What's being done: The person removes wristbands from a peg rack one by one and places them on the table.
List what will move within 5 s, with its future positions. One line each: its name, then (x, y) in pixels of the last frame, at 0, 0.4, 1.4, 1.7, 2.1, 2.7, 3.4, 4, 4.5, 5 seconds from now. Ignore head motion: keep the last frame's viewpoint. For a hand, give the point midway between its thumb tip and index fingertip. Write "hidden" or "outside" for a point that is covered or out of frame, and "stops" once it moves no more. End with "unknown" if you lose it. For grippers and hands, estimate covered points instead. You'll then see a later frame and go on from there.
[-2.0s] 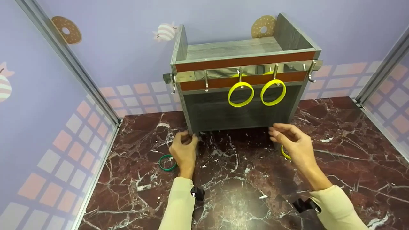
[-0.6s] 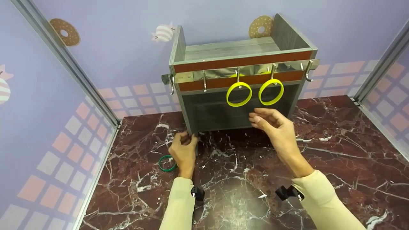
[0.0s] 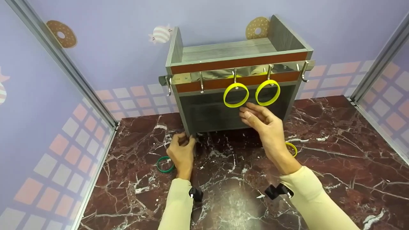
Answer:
yellow wristband: (236, 95) (236, 95) (239, 92) (241, 92) (250, 93) (265, 98) (284, 108) (300, 119) (310, 127) (312, 135)
right hand: (244, 107) (239, 105) (242, 98) (245, 97) (254, 97) (269, 102) (288, 111) (304, 121) (313, 129) (315, 137)

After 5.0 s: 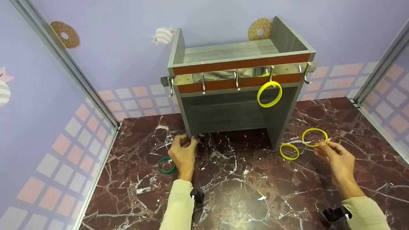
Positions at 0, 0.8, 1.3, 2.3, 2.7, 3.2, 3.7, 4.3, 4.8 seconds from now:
yellow wristband: (314, 137) (315, 147) (311, 149) (309, 153) stops
right hand: (317, 139) (318, 147) (314, 149) (313, 142) (308, 130) (299, 118) (286, 105) (273, 98) (277, 94)

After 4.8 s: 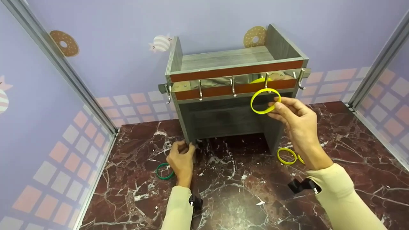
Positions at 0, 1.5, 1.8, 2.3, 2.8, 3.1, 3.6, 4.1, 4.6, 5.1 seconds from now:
yellow wristband: (265, 101) (273, 108) (276, 112) (284, 122) (297, 128) (303, 131) (312, 134) (319, 139) (325, 144) (330, 150)
right hand: (272, 100) (280, 106) (282, 110) (291, 120) (304, 128) (310, 131) (319, 135) (325, 139) (331, 144) (334, 148)

